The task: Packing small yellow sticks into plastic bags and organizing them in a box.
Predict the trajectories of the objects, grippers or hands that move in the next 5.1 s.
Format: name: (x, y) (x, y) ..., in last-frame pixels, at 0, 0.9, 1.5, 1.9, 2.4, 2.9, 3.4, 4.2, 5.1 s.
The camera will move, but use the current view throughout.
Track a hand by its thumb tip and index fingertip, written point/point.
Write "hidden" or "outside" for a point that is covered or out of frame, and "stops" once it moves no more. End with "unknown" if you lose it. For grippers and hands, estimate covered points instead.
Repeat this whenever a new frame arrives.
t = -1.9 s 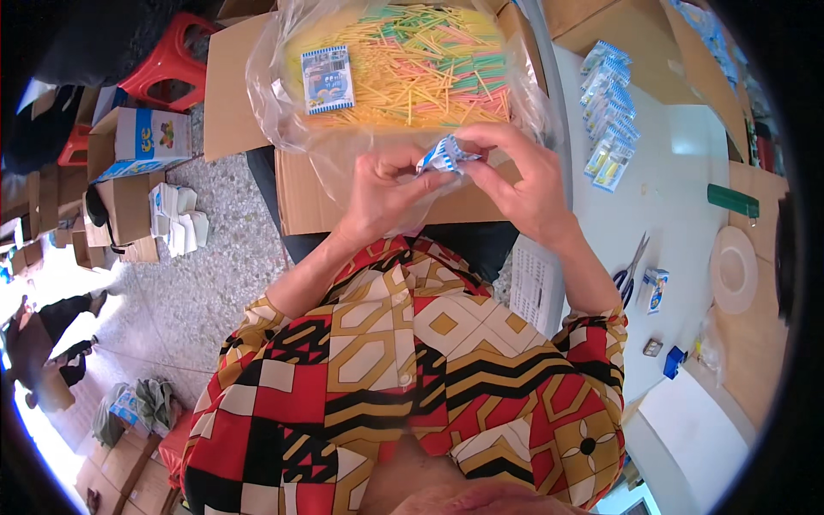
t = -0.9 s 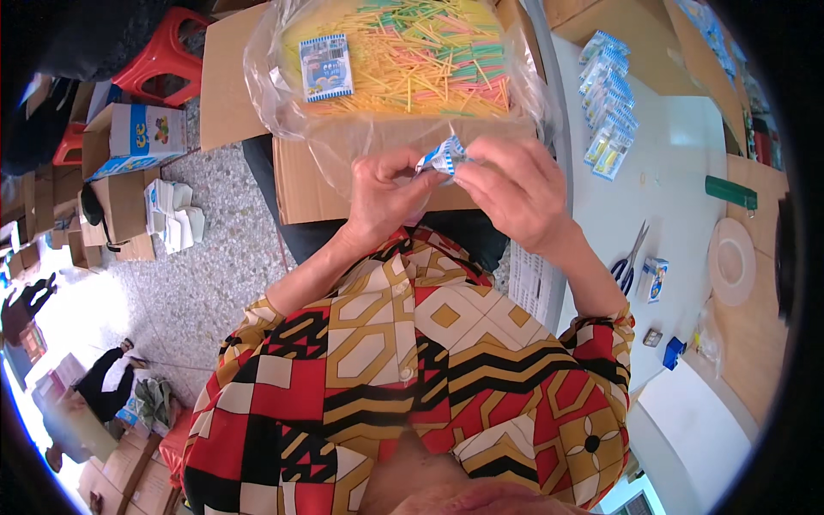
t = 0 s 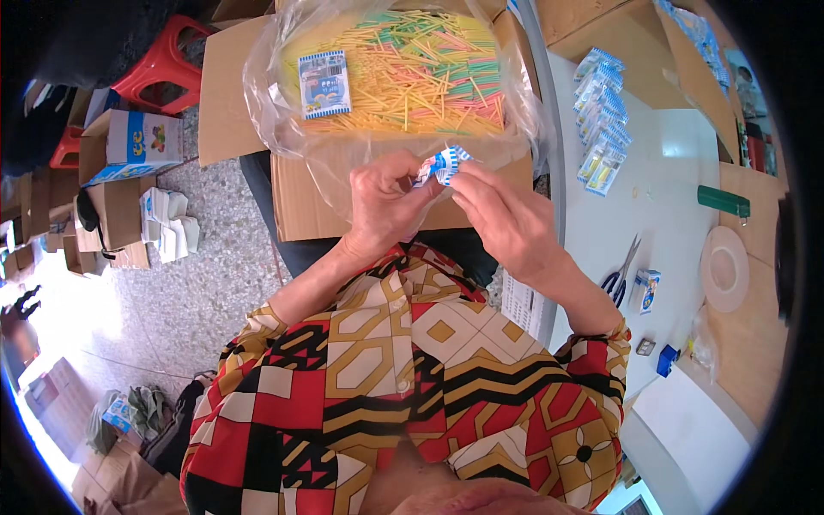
small blue-and-white plastic bag: (443, 167) (456, 174) (394, 141) (391, 145) (397, 150) (401, 155) (398, 155) (404, 154) (426, 137)
bunch of pink, yellow and green sticks: hidden hidden hidden hidden hidden (430, 45) (479, 44) (479, 111) (503, 82)
left hand: (429, 182)/(426, 180) (446, 186)/(440, 178) (402, 161)/(400, 149) (395, 165)/(395, 154) (403, 169)/(406, 156) (407, 175)/(408, 162) (405, 175)/(408, 161) (411, 175)/(413, 161) (418, 154)/(397, 154)
right hand: (466, 196)/(463, 185) (484, 184)/(469, 176) (472, 52)/(472, 40) (459, 44)/(462, 37) (430, 58)/(438, 45) (435, 57)/(430, 47) (468, 48)/(467, 49) (468, 130)/(466, 122) (477, 97)/(468, 96)

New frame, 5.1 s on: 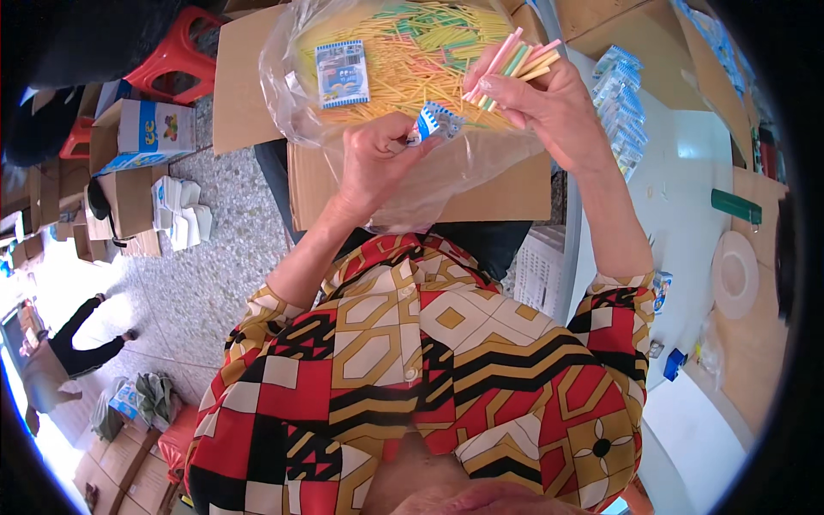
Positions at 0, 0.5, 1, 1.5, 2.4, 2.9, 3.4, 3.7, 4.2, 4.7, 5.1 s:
small blue-and-white plastic bag: (436, 125) (418, 106) (427, 109) (426, 116) (426, 123) (441, 129) (447, 114) (451, 104) (429, 105) (428, 111) (444, 157)
bunch of pink, yellow and green sticks: (511, 68) (502, 85) (500, 92) (487, 85) (515, 67) (479, 83) (479, 77) (456, 87) (430, 89) (428, 107) (438, 156)
left hand: (429, 142)/(407, 142) (421, 125)/(406, 126) (424, 121)/(416, 115) (424, 126)/(417, 117) (430, 135)/(414, 134) (432, 138)/(413, 135) (440, 133)/(420, 132) (444, 122)/(424, 123) (435, 125)/(424, 119) (424, 133)/(421, 116) (437, 103)/(452, 113)
right hand: (484, 83)/(476, 82) (473, 105)/(466, 100) (472, 112)/(461, 94) (464, 98)/(449, 82) (487, 82)/(475, 71) (453, 104)/(448, 93) (450, 92)/(442, 80) (467, 60)/(440, 64) (519, 12)/(500, 23) (453, 36)/(445, 18) (478, 91)/(449, 73)

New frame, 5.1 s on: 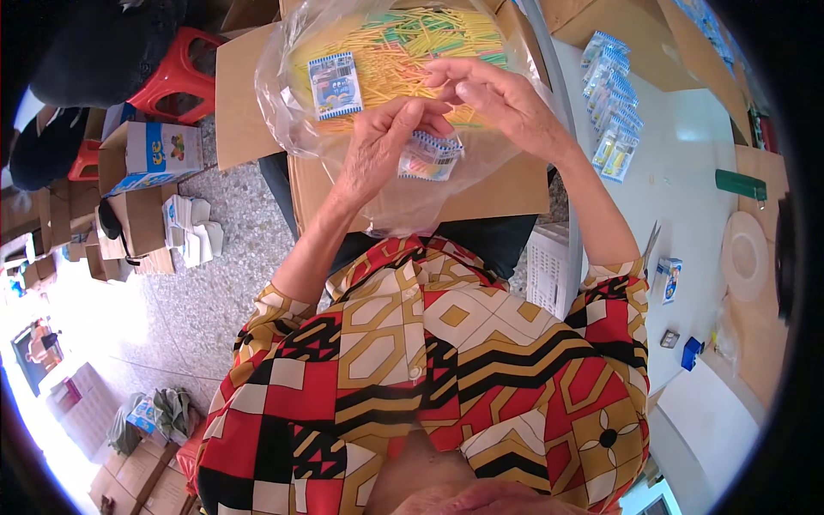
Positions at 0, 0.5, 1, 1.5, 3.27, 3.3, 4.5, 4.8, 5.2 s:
small blue-and-white plastic bag: (430, 154) (420, 147) (615, 157) (616, 147) (611, 159) stops
bunch of pink, yellow and green sticks: (430, 157) (416, 155) (601, 163) (605, 153) hidden hidden hidden hidden hidden
stack of blue-and-white plastic bags: (335, 85) (335, 85) (335, 85) (335, 85) (346, 96) (348, 98) (349, 124) (345, 124) (350, 133)
left hand: (424, 105)/(441, 114) (407, 117)/(411, 105) (398, 123)/(401, 100) (322, 105)/(319, 89) (348, 92)/(344, 95) (350, 92)/(347, 96) (380, 131)/(372, 106) (378, 129)/(367, 104) (379, 140)/(368, 119)
right hand: (462, 89)/(434, 75) (445, 145)/(438, 116) (605, 162)/(601, 148) (610, 147)/(613, 135) (353, 73)/(351, 64) (355, 74)/(353, 65) (396, 110)/(397, 93) (404, 114)/(396, 84) (406, 143)/(394, 131)

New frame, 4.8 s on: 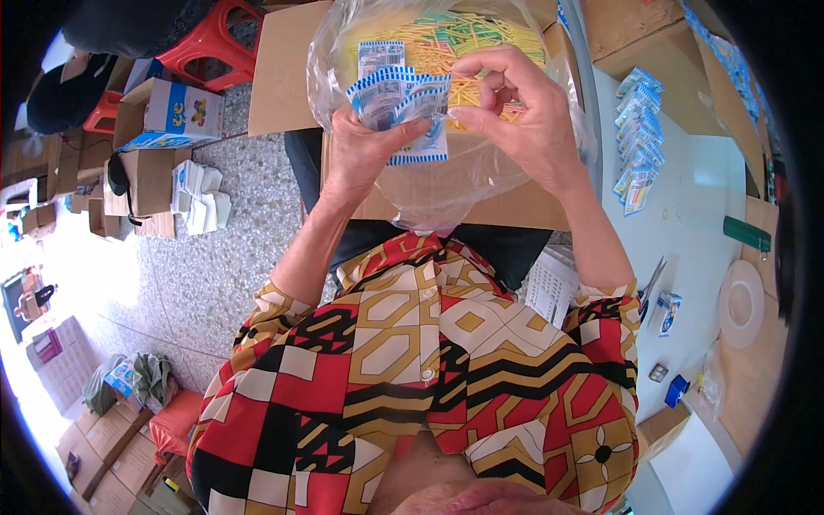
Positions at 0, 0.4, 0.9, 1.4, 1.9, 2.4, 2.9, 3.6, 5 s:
stack of blue-and-white plastic bags: (393, 113) (397, 123) (414, 131) (398, 128) (406, 130) (412, 134) (430, 132) (437, 128) (463, 126)
small blue-and-white plastic bag: (422, 118) (428, 131) (443, 139) (427, 132) (436, 135) (442, 140) (460, 142) (464, 138) (644, 194)
bunch of yellow sticks: hidden hidden hidden hidden hidden (523, 80) (546, 87) (489, 115) (635, 197)
left hand: (425, 125)/(418, 98) (423, 136)/(415, 113) (441, 147)/(434, 124) (428, 142)/(417, 117) (435, 146)/(426, 119) (441, 150)/(433, 122) (454, 152)/(448, 127) (465, 146)/(457, 121) (471, 131)/(468, 113)
right hand: (458, 115)/(458, 84) (454, 144)/(446, 130) (491, 95)/(488, 86) (509, 64)/(494, 49) (504, 63)/(490, 53) (513, 84)/(514, 86) (528, 96)/(525, 89) (488, 134)/(480, 114) (663, 188)/(661, 183)

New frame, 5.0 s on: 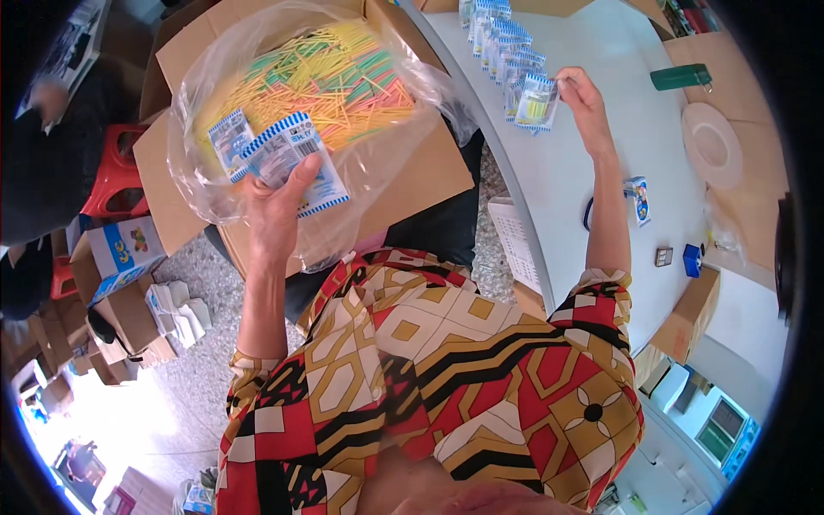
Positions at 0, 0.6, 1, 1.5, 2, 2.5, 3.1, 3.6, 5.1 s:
stack of blue-and-white plastic bags: (295, 164) (303, 160) (292, 170) (296, 176) (289, 186) (307, 206) (266, 211) (266, 210) (273, 210)
small blue-and-white plastic bag: (537, 102) (498, 119) stops
bunch of yellow sticks: (534, 109) (520, 117) (503, 125) stops
left hand: (311, 160)/(305, 144) (326, 156)/(316, 141) (322, 163)/(308, 146) (321, 180)/(314, 166) (322, 182)/(309, 170) (329, 208)/(317, 200) (290, 207)/(272, 192) (289, 207)/(272, 189) (297, 208)/(283, 191)
right hand: (560, 83)/(554, 79) (477, 68)/(469, 49) (320, 165)/(321, 143) (330, 151)/(323, 136) (333, 173)/(315, 163) (338, 209)/(330, 203) (338, 110)/(314, 92) (325, 124)/(314, 99) (344, 83)/(345, 76)

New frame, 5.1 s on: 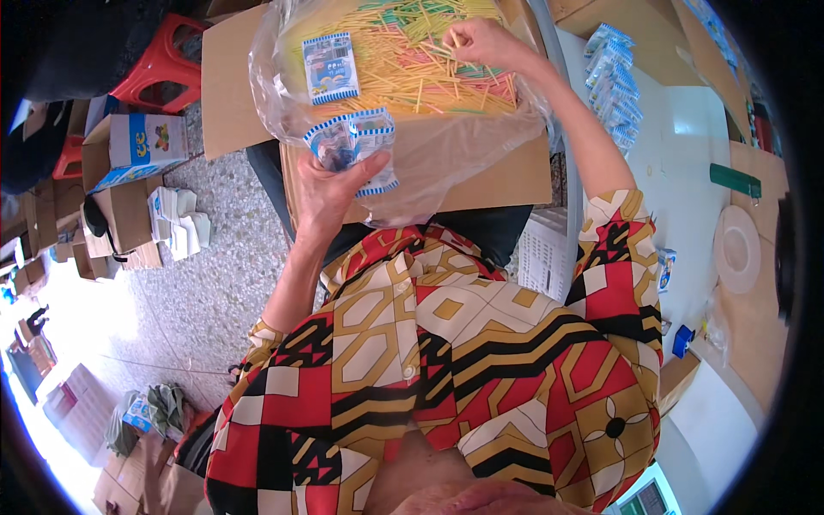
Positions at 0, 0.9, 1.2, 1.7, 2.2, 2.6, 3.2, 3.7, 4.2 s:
stack of blue-and-white plastic bags: (354, 147) (355, 148) (357, 147) (362, 144) (357, 145) (366, 144) (402, 151) (417, 132) (429, 118)
bunch of yellow and green sticks: (455, 39) (446, 49) (443, 45) (472, 44) (469, 26) (491, 85) (454, 79) (488, 60) (469, 77)
right hand: (452, 52)/(454, 46) (447, 64)/(452, 53) (455, 59)/(449, 49) (459, 46)/(461, 38) (461, 26)/(461, 31) (470, 69)/(465, 71) (431, 71)/(427, 71) (519, 11)/(478, 28) (453, 28)/(421, 57)

